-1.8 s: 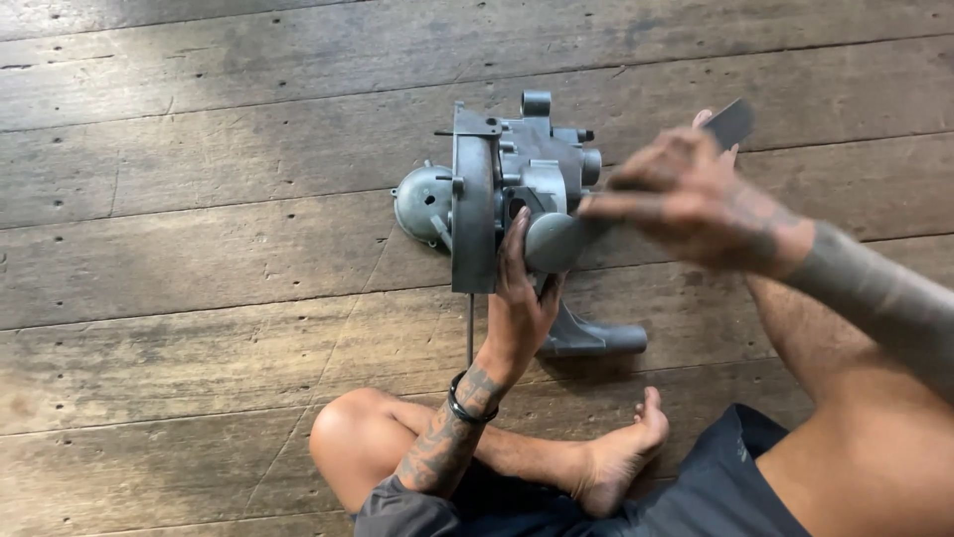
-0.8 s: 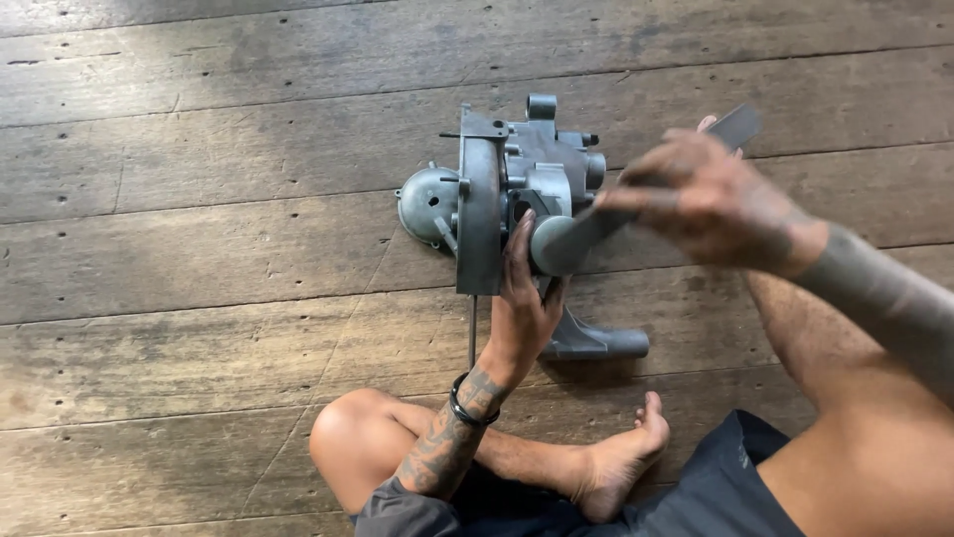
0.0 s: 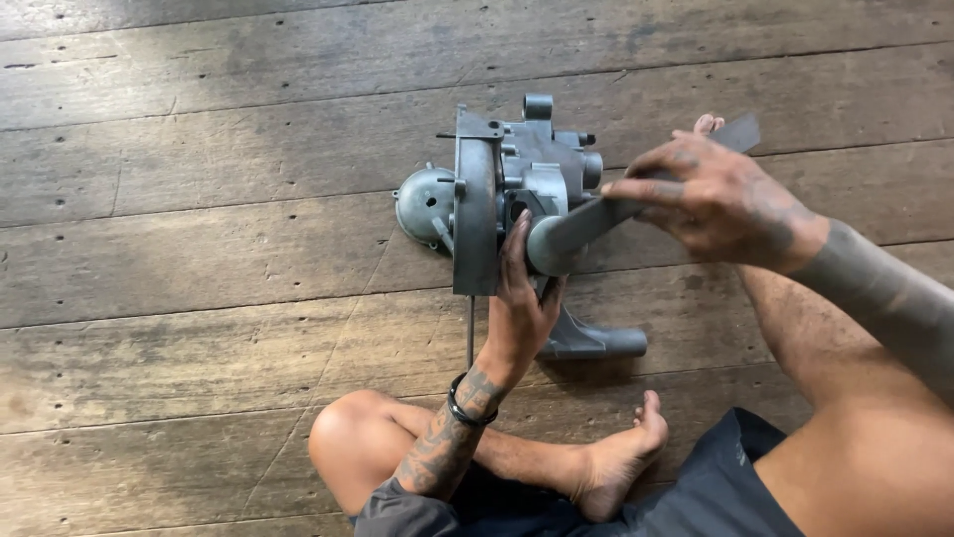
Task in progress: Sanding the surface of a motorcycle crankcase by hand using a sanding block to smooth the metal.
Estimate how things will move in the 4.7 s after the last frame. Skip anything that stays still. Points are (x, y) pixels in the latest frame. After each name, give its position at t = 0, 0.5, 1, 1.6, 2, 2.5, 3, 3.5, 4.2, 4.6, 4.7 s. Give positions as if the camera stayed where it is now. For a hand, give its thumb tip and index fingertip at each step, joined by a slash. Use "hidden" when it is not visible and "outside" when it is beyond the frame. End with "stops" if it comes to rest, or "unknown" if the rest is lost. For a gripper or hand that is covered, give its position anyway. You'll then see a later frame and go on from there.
long dark sanding block: (648, 192) (644, 192) (642, 199) (622, 218) (639, 211) (644, 209) (648, 208) (652, 208) (662, 200) (670, 189) (667, 206)
right hand: (637, 218)/(606, 207) (635, 218)/(599, 201) (625, 223)/(593, 209) (621, 241)/(579, 229) (620, 230)/(584, 212) (619, 231)/(581, 214) (620, 232)/(584, 210) (621, 230)/(583, 208) (629, 235)/(584, 212) (636, 227)/(595, 204) (638, 235)/(594, 209)

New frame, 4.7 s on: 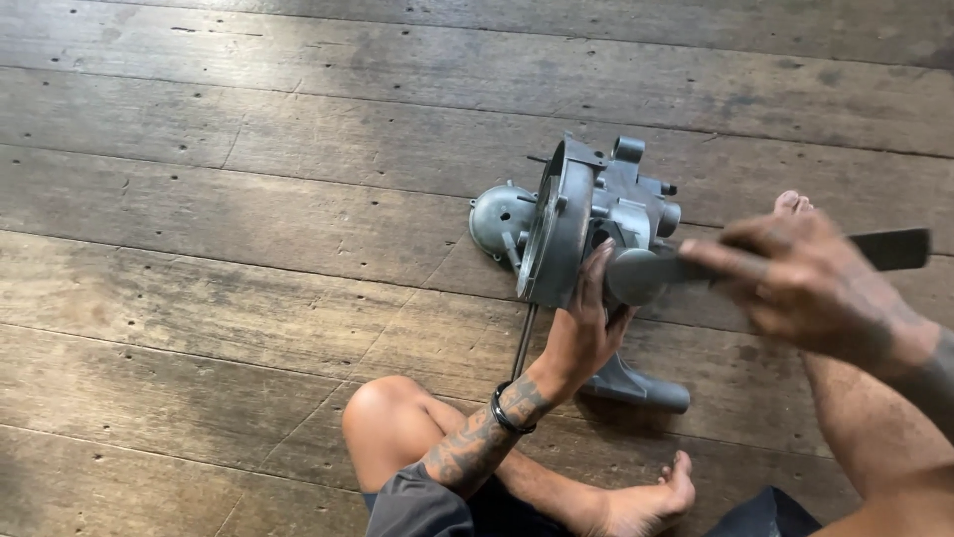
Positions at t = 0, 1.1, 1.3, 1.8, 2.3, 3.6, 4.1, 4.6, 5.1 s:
long dark sanding block: (769, 261) (763, 272) (756, 281) (756, 275) (763, 271) (776, 263) (774, 269) (767, 278) (766, 275)
right hand: (730, 283)/(692, 248) (723, 296)/(683, 260) (725, 299)/(683, 265) (725, 298)/(682, 261) (732, 298)/(692, 260) (741, 291)/(702, 250) stops

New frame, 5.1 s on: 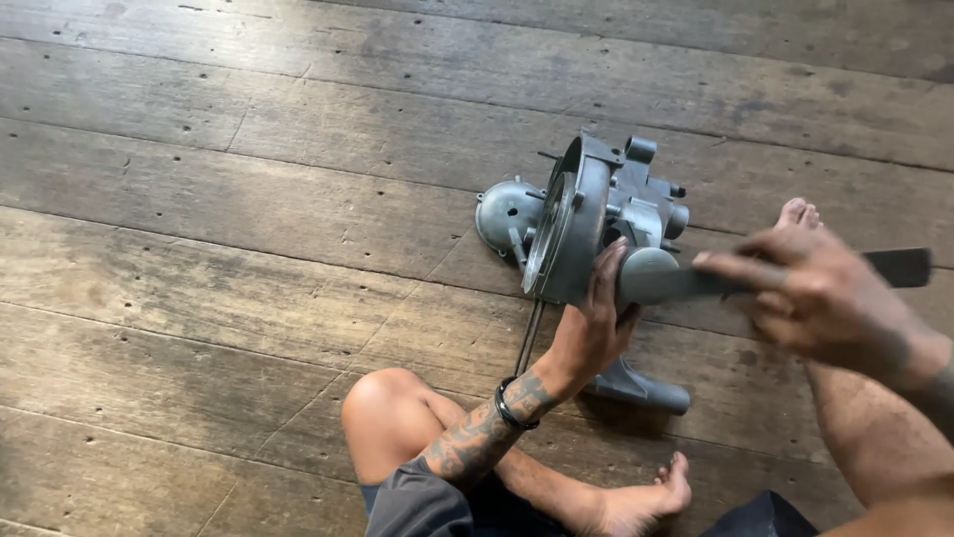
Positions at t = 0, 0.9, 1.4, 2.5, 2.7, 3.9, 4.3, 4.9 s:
long dark sanding block: (777, 276) (787, 255) (785, 254) (790, 258) (792, 255) (756, 275) (771, 280) (779, 265)
right hand: (747, 290)/(710, 250) (748, 287)/(710, 249) (746, 289)/(709, 244) (756, 282)/(721, 232) (751, 288)/(713, 240) (726, 297)/(687, 262) (735, 298)/(699, 261) (747, 289)/(713, 239)

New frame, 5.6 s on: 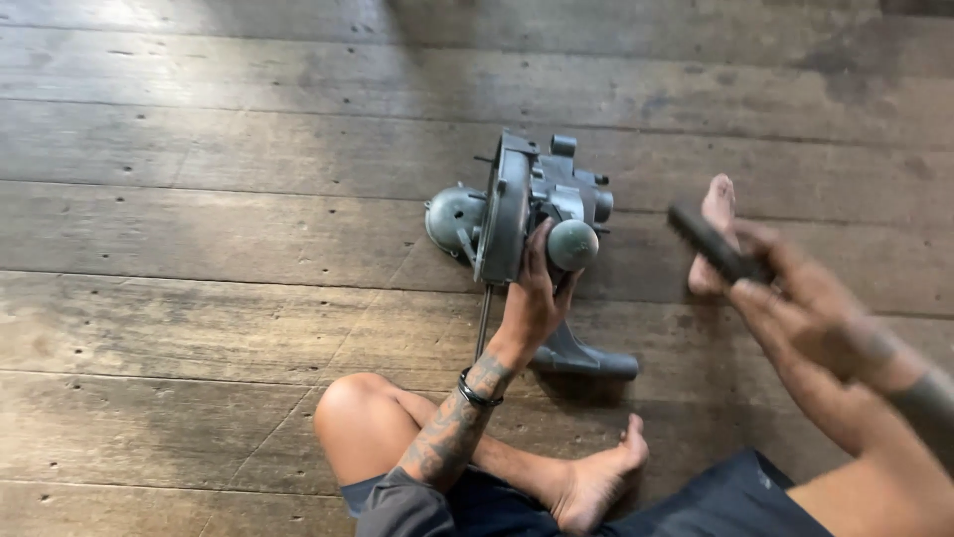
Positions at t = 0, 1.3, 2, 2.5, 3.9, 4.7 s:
long dark sanding block: (753, 273) (727, 454) (612, 227) (611, 279) (605, 279) (589, 235)
left hand: (584, 269)/(551, 226) (550, 232)/(523, 190) (580, 255)/(550, 214) (579, 254)/(551, 212) (571, 267)/(544, 221) (574, 266)/(545, 223)
right hand: (827, 283)/(808, 199) (723, 464)/(728, 403) (601, 250)/(608, 203) (600, 293)/(606, 248) (600, 299)/(598, 258) (584, 265)/(584, 220)

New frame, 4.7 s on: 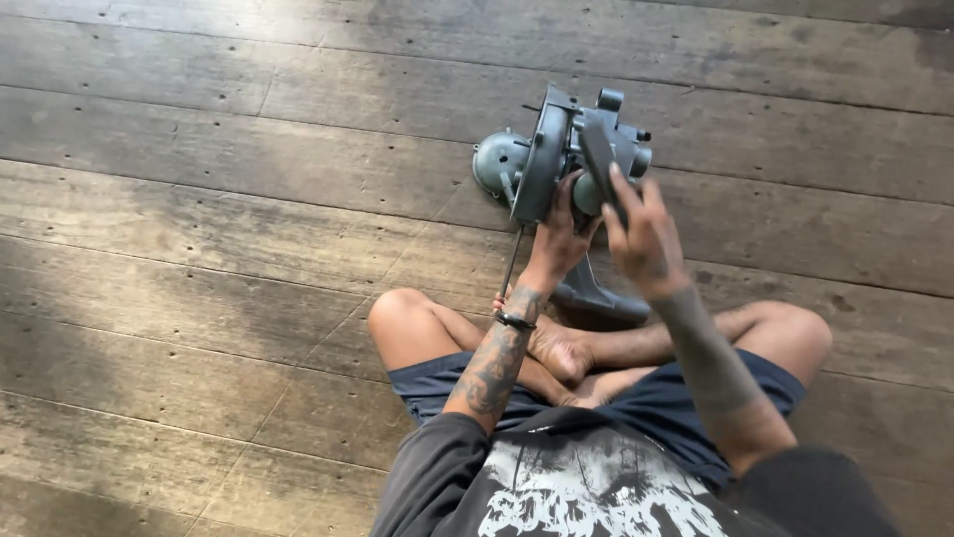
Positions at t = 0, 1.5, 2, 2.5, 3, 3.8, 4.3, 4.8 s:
long dark sanding block: (614, 188) (611, 190) (656, 318) (617, 224) (608, 200) (598, 215) (612, 242) (627, 285)
right hand: (607, 218)/(612, 173) (603, 215)/(605, 172) (643, 324)/(647, 284) (608, 248)/(617, 205) (602, 218)/(607, 174) (589, 233)/(593, 188) (599, 258)/(608, 215) (611, 296)/(621, 253)

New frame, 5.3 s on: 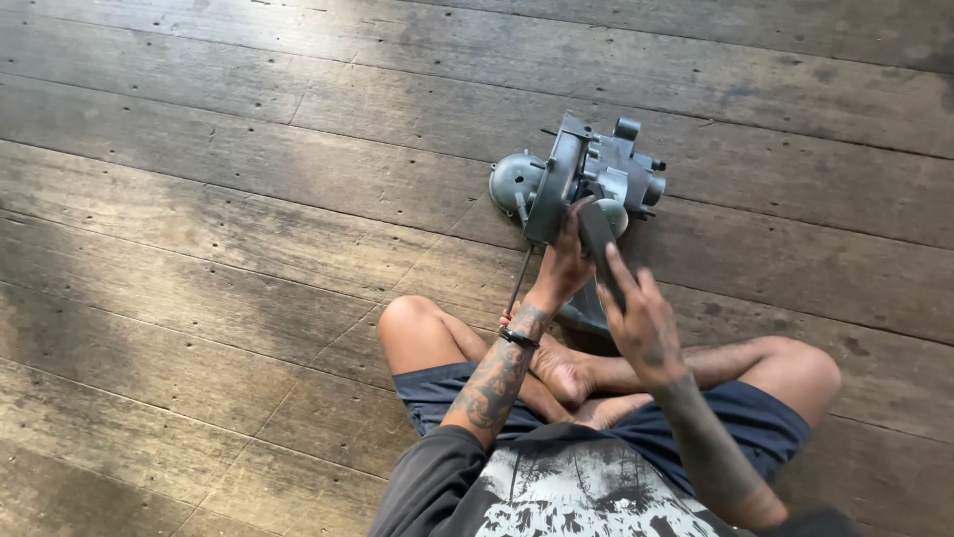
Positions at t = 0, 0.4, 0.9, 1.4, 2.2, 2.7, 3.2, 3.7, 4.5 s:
long dark sanding block: (613, 272) (622, 227) (634, 239) (637, 240) (629, 245) (618, 247) (619, 263) (619, 264) (636, 241)
right hand: (599, 290)/(608, 246) (608, 248)/(618, 203) (625, 263)/(627, 218) (627, 264)/(624, 219) (621, 266)/(616, 221) (617, 265)/(611, 223) (620, 274)/(617, 231) (621, 272)/(617, 233) (627, 266)/(619, 226)

